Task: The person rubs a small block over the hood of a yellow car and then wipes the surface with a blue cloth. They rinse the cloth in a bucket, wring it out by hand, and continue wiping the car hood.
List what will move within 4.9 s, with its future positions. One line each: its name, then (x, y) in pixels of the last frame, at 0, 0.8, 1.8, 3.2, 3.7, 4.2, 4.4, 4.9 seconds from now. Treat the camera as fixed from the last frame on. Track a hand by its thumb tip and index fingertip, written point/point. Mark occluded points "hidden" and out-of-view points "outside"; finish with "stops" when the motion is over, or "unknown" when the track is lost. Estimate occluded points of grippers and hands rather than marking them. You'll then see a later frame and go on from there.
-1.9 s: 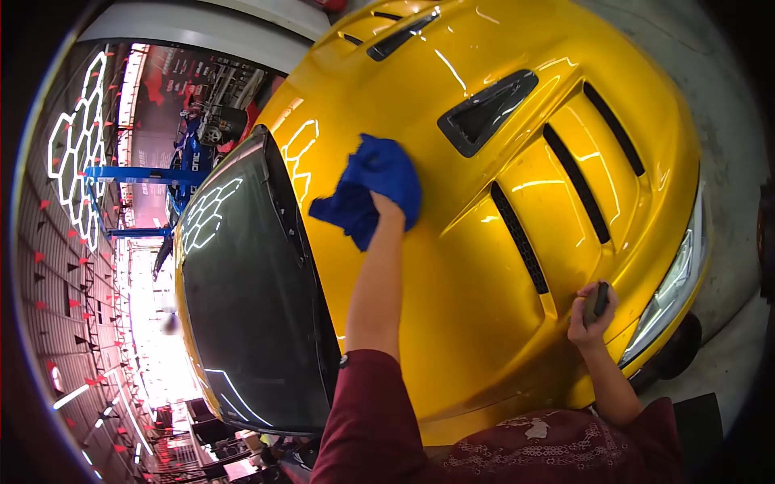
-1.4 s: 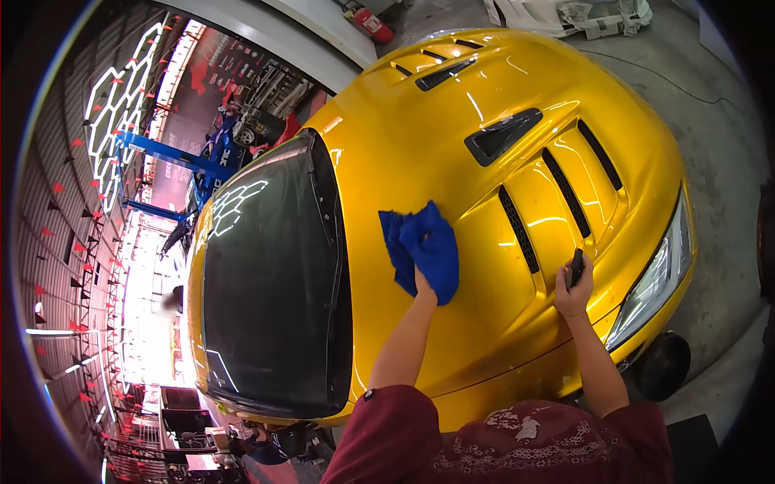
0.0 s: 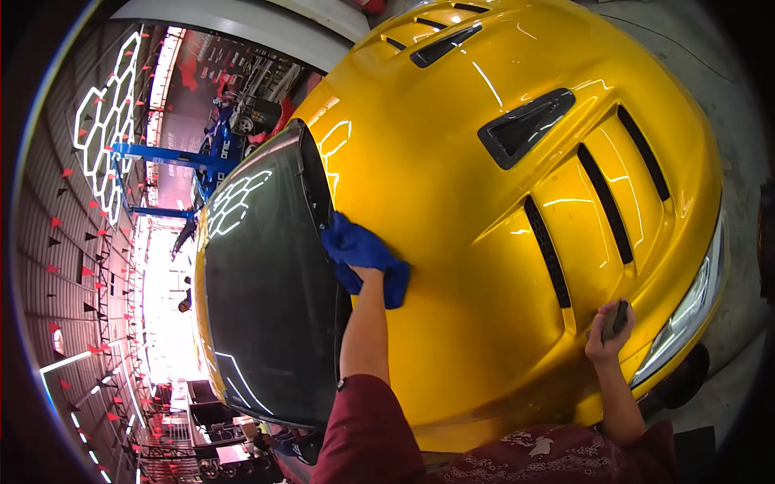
blue cloth: (364, 255) (441, 254) (384, 315) outside outside outside outside outside
small black block: (615, 319) (612, 317) (628, 288) (583, 318) (602, 335) stops
left hand: (353, 226)/(338, 223) (463, 234)/(453, 208) (372, 287)/(368, 282) outside/(326, 477) outside/(386, 475) outside outside outside
right hand: (599, 317)/(621, 298) (602, 314)/(623, 297) (608, 304)/(634, 281) (559, 346)/(596, 317) (514, 419)/(533, 382) outside outside outside

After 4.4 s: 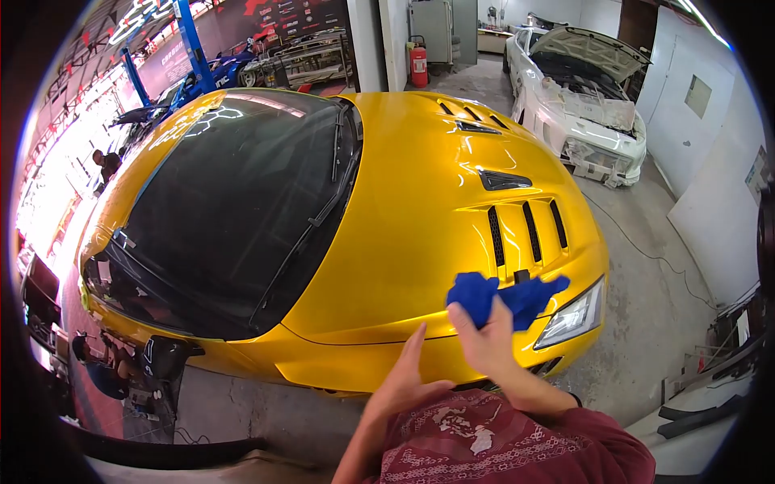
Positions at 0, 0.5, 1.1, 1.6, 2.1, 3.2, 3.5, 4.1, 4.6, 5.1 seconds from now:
blue cloth: (503, 299) (455, 344) (498, 361) (633, 396) (675, 390) (710, 371) (692, 395) (676, 397) (662, 397) (653, 419)
left hand: (446, 371)/(429, 332) (460, 353)/(448, 334) (487, 333)/(503, 339) (638, 391)/(644, 389) (653, 420)/(658, 414) (711, 341)/(711, 343) (709, 395)/(704, 393) (587, 456)/(589, 450) (684, 367)/(676, 383) (617, 463)/(623, 454)
right hand: (453, 309)/(456, 307) (491, 331)/(465, 335) (480, 376)/(501, 368) (659, 383)/(645, 388) (677, 364)/(675, 381) (725, 373)/(724, 368) (704, 384)/(695, 382) (596, 405)/(593, 413) (676, 394)/(672, 383) (656, 377)/(654, 409)

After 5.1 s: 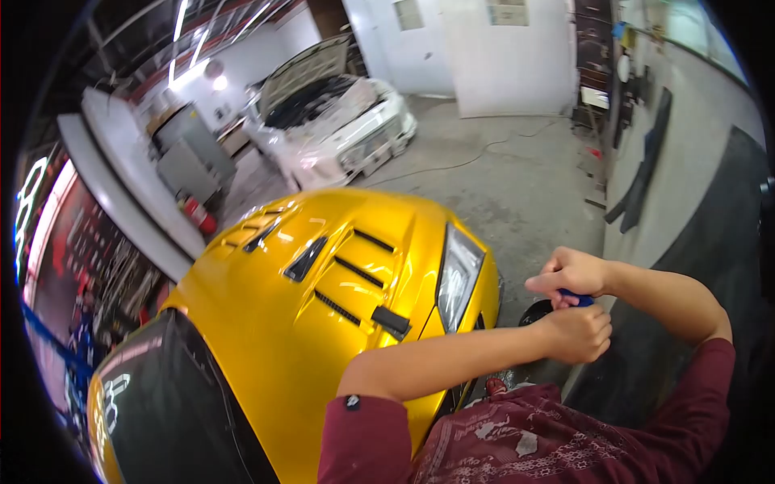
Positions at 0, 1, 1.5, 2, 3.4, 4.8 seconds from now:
blue cloth: (576, 296) (579, 219) (608, 216) (629, 197) (563, 135) (564, 143)
left hand: (595, 347)/(590, 337) (584, 284)/(580, 280) (601, 198)/(601, 197) (645, 214)/(636, 211) (553, 121)/(556, 126) (560, 133)/(558, 135)
right hand: (527, 283)/(561, 298) (584, 198)/(587, 208) (631, 205)/(623, 205) (629, 188)/(620, 187) (571, 140)/(565, 140) (570, 150)/(567, 150)

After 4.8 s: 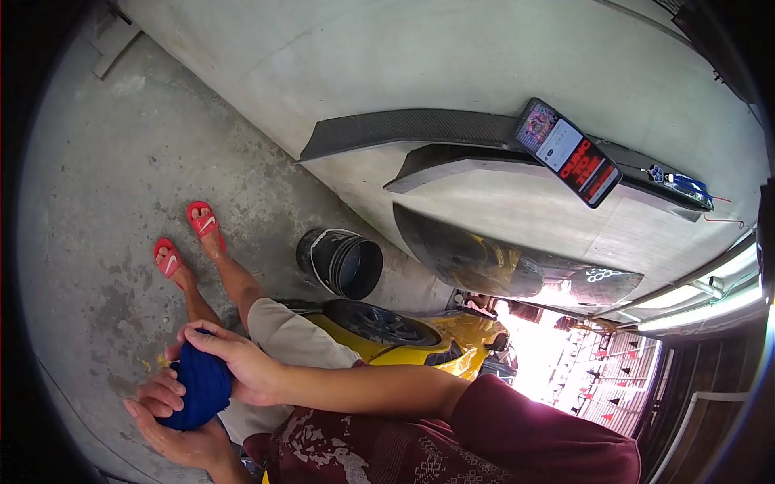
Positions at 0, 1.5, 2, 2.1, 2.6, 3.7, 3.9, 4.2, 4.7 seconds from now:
blue cloth: (199, 381) (387, 327) (465, 340) (460, 340) (424, 366) (460, 425) (481, 435) (454, 437) (450, 471)
left hand: (129, 401)/(160, 413) (402, 347)/(399, 336) (467, 339)/(454, 335) (466, 337)/(456, 330) (425, 358)/(419, 352) (490, 391)/(492, 379) (522, 378)/(527, 368) (435, 414)/(452, 395) (459, 447)/(463, 438)
right hand: (192, 329)/(182, 337) (381, 289)/(382, 302) (485, 344)/(475, 340) (466, 353)/(455, 344) (427, 386)/(414, 383) (428, 463)/(423, 457) (458, 473)/(454, 470) (490, 451)/(489, 443) (480, 463)/(475, 451)

